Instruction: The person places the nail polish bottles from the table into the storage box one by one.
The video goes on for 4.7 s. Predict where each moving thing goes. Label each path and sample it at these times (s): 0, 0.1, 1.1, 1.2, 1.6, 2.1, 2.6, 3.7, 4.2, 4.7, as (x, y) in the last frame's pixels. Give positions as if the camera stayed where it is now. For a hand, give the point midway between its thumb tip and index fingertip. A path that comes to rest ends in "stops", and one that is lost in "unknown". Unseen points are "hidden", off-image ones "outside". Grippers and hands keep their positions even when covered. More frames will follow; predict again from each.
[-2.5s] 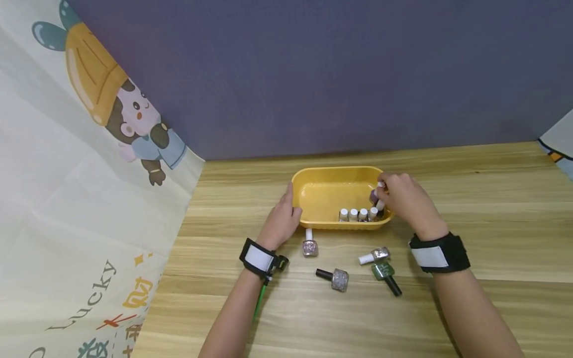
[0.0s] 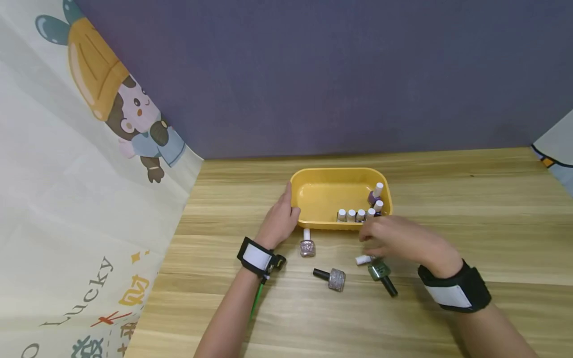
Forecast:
silver glitter nail polish bottle with white cap: (366, 259) (366, 259) (362, 258) (362, 258) (360, 253) (353, 241) (349, 232) (356, 205) (361, 197) (366, 193)
right hand: (369, 252) (368, 254) (363, 265) (363, 265) (363, 259) (358, 249) (350, 236) (357, 208) (365, 197) (371, 192)

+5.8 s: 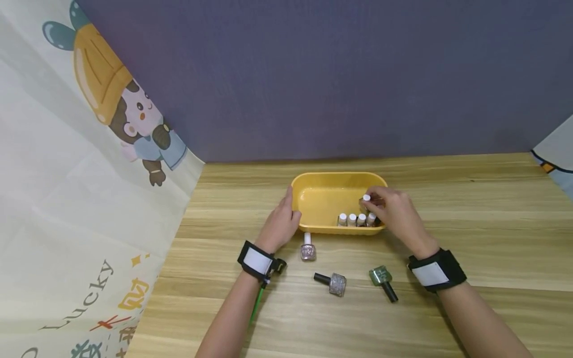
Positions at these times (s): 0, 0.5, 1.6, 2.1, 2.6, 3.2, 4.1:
right hand: (369, 203) (370, 204) (374, 196) (354, 203) (327, 219) (307, 241) (311, 255)

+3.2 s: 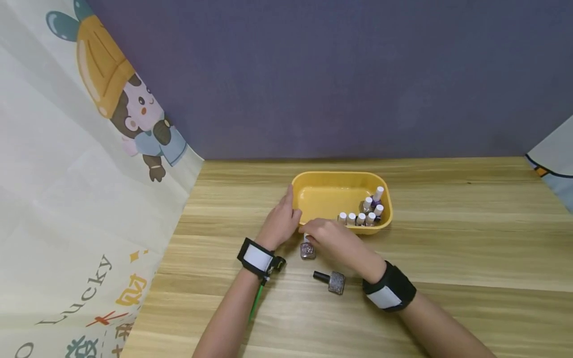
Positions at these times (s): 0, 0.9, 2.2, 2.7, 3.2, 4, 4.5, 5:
pink glitter nail polish bottle with white cap: (308, 249) (308, 253) (315, 255) (315, 251) (317, 241) (327, 221) (336, 212) (344, 207)
right hand: (308, 239) (311, 253) (319, 263) (320, 260) (320, 247) (334, 225) (345, 213) (353, 208)

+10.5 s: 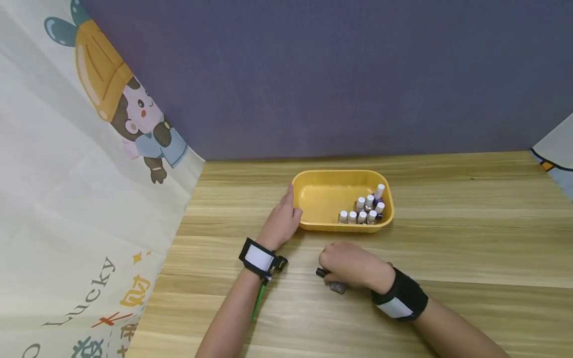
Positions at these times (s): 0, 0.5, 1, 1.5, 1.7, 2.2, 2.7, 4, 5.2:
silver glitter nail polish bottle with black cap: (333, 281) (331, 277) (332, 268) (335, 257) (336, 255) (340, 236) (343, 226) (347, 211) (349, 202)
right hand: (332, 280) (334, 279) (339, 275) (339, 264) (341, 261) (348, 240) (350, 230) (351, 215) (352, 205)

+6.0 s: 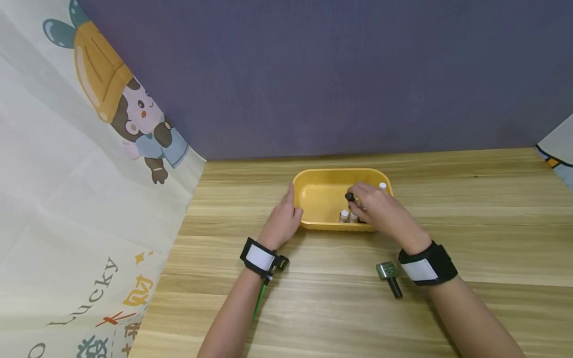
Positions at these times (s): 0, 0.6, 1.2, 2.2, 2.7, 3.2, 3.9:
right hand: (354, 202) (355, 205) (357, 204) (363, 203) (370, 221) (385, 275) (391, 278)

